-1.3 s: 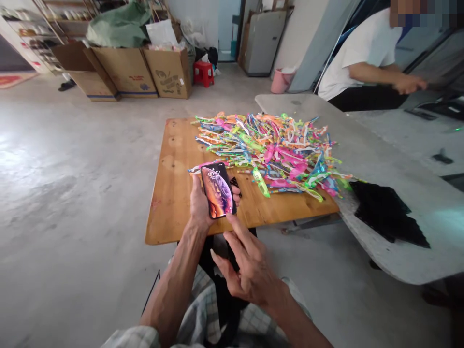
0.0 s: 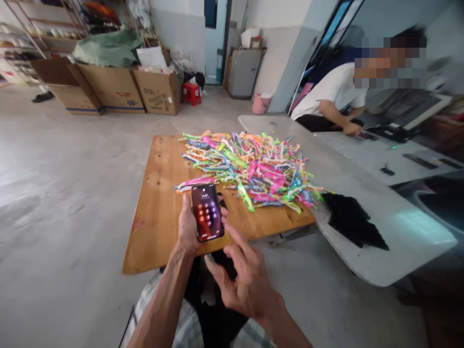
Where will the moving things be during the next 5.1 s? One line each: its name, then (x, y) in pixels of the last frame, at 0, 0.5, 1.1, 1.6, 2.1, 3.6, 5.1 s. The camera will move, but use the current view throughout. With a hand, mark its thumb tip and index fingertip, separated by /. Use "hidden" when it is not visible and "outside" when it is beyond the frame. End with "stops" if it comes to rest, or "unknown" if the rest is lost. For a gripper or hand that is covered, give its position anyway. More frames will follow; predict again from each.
black smartphone: (207, 213) (199, 216) (204, 213) (204, 214) (204, 213) (203, 216) (201, 218)
left hand: (188, 199)/(215, 199) (201, 201)/(207, 201) (187, 194)/(214, 194) (188, 196)/(212, 196) (186, 196)/(212, 195) stops
right hand: (211, 273)/(217, 264) (212, 243)/(214, 231) (195, 277)/(203, 239) (190, 269)/(202, 229) (190, 272)/(202, 231) (184, 277)/(201, 230) (202, 270)/(213, 232)

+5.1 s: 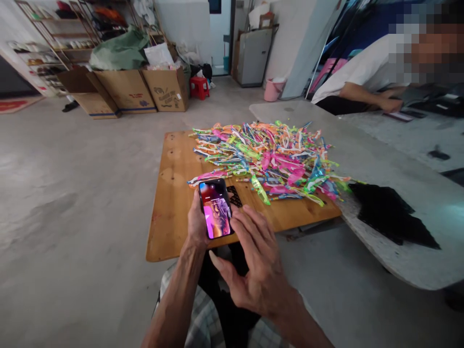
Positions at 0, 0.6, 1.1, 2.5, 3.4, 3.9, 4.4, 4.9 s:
black smartphone: (217, 208) (216, 207) (217, 209) (217, 207) (196, 195) (201, 192) (203, 193) (207, 197)
left hand: (201, 190)/(224, 188) (200, 189)/(228, 190) (202, 190)/(226, 190) (199, 192)/(232, 193) (177, 182)/(209, 184) (185, 178)/(217, 184) (185, 179)/(216, 186) (189, 183)/(214, 183)
right hand: (221, 258)/(230, 221) (217, 264)/(222, 229) (203, 257)/(215, 216) (215, 244)/(237, 205) (216, 225)/(216, 214) (220, 228)/(220, 216) (222, 230)/(222, 216) (235, 202)/(231, 187)

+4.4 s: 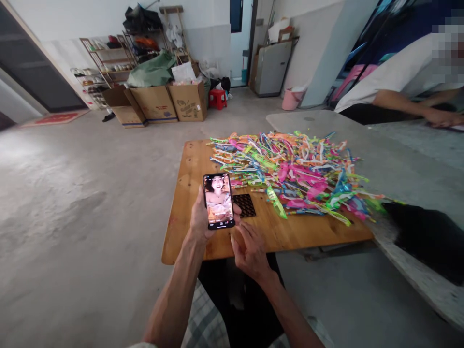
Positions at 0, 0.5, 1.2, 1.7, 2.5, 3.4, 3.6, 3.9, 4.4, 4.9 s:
black smartphone: (219, 201) (222, 205) (233, 210) (237, 213) (236, 213) (240, 213) (241, 214) (240, 213) (241, 215) (242, 216)
left hand: (203, 187)/(232, 195) (207, 190)/(230, 192) (217, 194)/(241, 195) (222, 196)/(239, 195) (222, 195)/(239, 195) (220, 192)/(238, 191) (222, 193)/(239, 191) (225, 193)/(245, 193) (227, 193)/(244, 195) (230, 196)/(248, 197)
right hand: (235, 239)/(236, 226) (251, 213)/(248, 198) (257, 211)/(253, 195) (264, 213)/(258, 198) (263, 216)/(259, 201) (265, 220)/(268, 200) (265, 221)/(268, 200) (264, 219)/(261, 200) (263, 220)/(263, 201) (260, 221)/(261, 201)

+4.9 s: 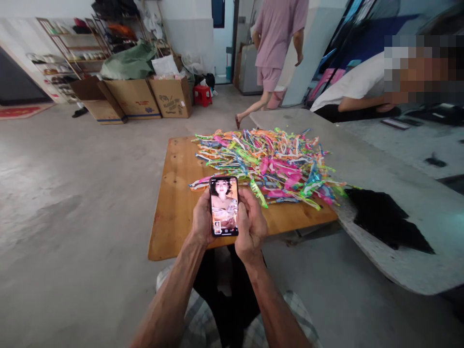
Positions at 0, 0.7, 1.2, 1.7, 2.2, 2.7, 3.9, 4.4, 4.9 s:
black smartphone: (225, 206) (221, 203) (214, 202) (214, 202) (217, 203) stops
left hand: (213, 189)/(230, 189) (201, 183)/(227, 183) (199, 185)/(217, 180) (201, 185)/(216, 182) (204, 186)/(219, 185) (206, 187)/(220, 186) (206, 189)/(220, 188) (206, 187)/(222, 188) (208, 186)/(224, 188)

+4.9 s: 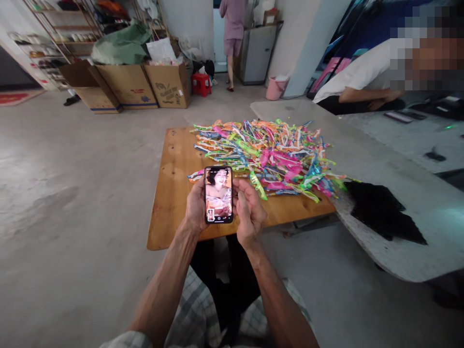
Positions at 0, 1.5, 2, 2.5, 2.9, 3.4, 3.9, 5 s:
black smartphone: (219, 194) (221, 195) (221, 196) (211, 191) (207, 191) (202, 188) (206, 190) (215, 193)
left hand: (207, 177)/(223, 179) (210, 177)/(226, 179) (207, 178)/(221, 176) (193, 177)/(225, 184) (186, 179)/(220, 182) (178, 175)/(214, 178) (184, 175)/(216, 177) (194, 176)/(222, 180)
right hand: (241, 198)/(239, 182) (241, 199)/(239, 183) (244, 199)/(246, 182) (239, 207)/(236, 206) (221, 241)/(219, 219) (197, 254)/(198, 226) (198, 243)/(206, 210) (215, 232)/(222, 202)

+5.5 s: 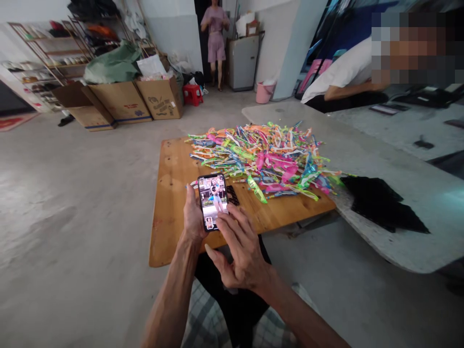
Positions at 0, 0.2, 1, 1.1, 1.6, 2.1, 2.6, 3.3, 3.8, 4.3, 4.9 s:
black smartphone: (214, 202) (213, 202) (217, 203) (219, 203) (218, 205) (219, 204) (221, 204) (226, 204) (219, 199) (216, 197) (216, 196)
left hand: (191, 188)/(219, 189) (191, 187)/(219, 188) (200, 189)/(219, 188) (202, 189)/(217, 185) (205, 191)/(218, 190) (204, 190)/(219, 189) (209, 187)/(223, 188) (211, 186)/(223, 185) (196, 184)/(232, 189) (192, 185)/(228, 189) (195, 185)/(224, 185)
right hand: (214, 250)/(216, 221) (212, 251)/(213, 222) (234, 211)/(236, 192) (235, 210)/(234, 192) (233, 211)/(233, 191) (238, 211)/(236, 192) (241, 211)/(239, 192) (249, 208)/(248, 188) (246, 219)/(245, 206) (244, 219)/(239, 215) (243, 220)/(238, 216)

